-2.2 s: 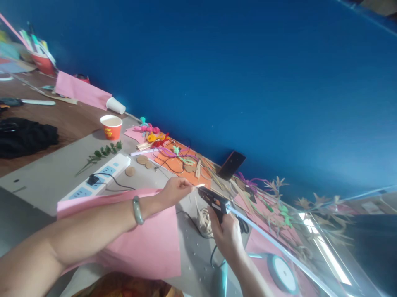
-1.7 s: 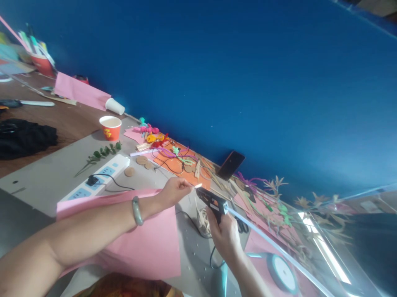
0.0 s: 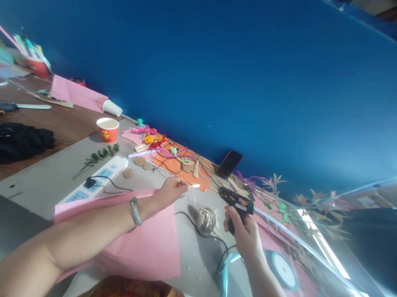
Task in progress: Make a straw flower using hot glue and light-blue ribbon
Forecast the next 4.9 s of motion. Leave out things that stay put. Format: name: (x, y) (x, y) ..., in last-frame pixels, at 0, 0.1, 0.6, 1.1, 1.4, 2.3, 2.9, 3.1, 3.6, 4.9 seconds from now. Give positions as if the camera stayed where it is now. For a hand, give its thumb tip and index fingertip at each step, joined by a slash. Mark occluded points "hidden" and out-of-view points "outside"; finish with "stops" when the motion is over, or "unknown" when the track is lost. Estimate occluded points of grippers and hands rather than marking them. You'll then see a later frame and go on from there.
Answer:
black hot glue gun: (238, 203) (248, 207) (239, 221) (251, 228) stops
small straw petal on a thin stem: (194, 186) (195, 186) (196, 187) (201, 193) (203, 193) (209, 197) (207, 198) stops
left hand: (191, 187)/(190, 189) (192, 186)/(190, 189) (195, 188)/(190, 191) (197, 193)/(193, 196) (196, 194)/(193, 198) (202, 201)/(197, 207) (203, 201)/(194, 204) stops
right hand: (229, 207)/(227, 218) (235, 209)/(233, 215) (231, 224)/(242, 238) (204, 195)/(198, 200) (206, 191)/(203, 197) (213, 192)/(208, 199) (211, 195)/(206, 201) stops

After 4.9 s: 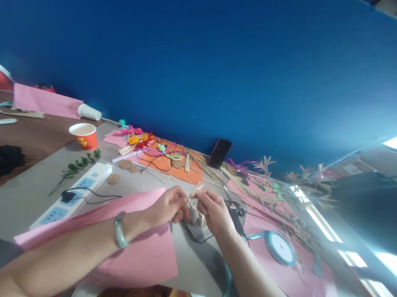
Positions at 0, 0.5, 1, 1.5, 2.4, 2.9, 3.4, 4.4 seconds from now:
small straw petal on a thin stem: (194, 192) (194, 192) (195, 192) (191, 182) (170, 156) hidden hidden (178, 166)
left hand: (191, 196)/(184, 200) (190, 196)/(184, 200) (189, 196)/(185, 200) (185, 188)/(181, 191) (167, 164)/(165, 168) unknown
right hand: (197, 189)/(194, 196) (197, 190)/(194, 196) (198, 190)/(195, 195) (202, 186)/(197, 188) (202, 202)/(200, 198) (176, 177)/(172, 180) (178, 181)/(178, 183) (184, 185)/(185, 182)

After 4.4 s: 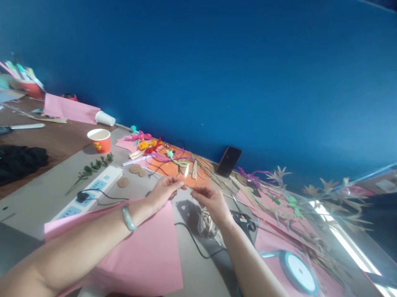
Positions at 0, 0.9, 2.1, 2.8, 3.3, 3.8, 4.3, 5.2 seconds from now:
small straw petal on a thin stem: (185, 173) (189, 179) (191, 182) (190, 182) (191, 182) (193, 184) (192, 183) (195, 187)
left hand: (185, 181)/(181, 185) (188, 187)/(183, 188) (191, 190)/(184, 192) (190, 190)/(185, 191) (191, 191)/(185, 192) (192, 192)/(185, 193) (191, 190)/(185, 192) (191, 196)/(191, 193)

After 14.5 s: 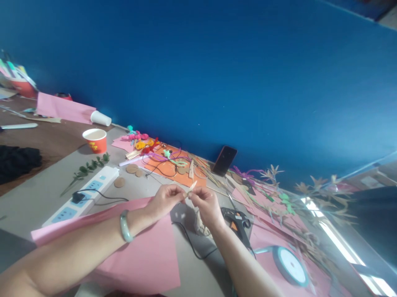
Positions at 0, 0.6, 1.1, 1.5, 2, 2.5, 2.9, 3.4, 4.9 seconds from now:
black hot glue gun: (235, 221) (235, 221) (235, 221) (235, 221) (235, 221) (235, 221) (235, 221) (235, 221) (245, 220)
right hand: (189, 193)/(191, 197) (189, 192)/(188, 195) (188, 193)/(190, 196) (189, 193)/(191, 198) (192, 187)/(187, 194) (193, 186)/(188, 191) (188, 190)/(187, 192) (228, 180)/(226, 183) (236, 227)/(234, 236)

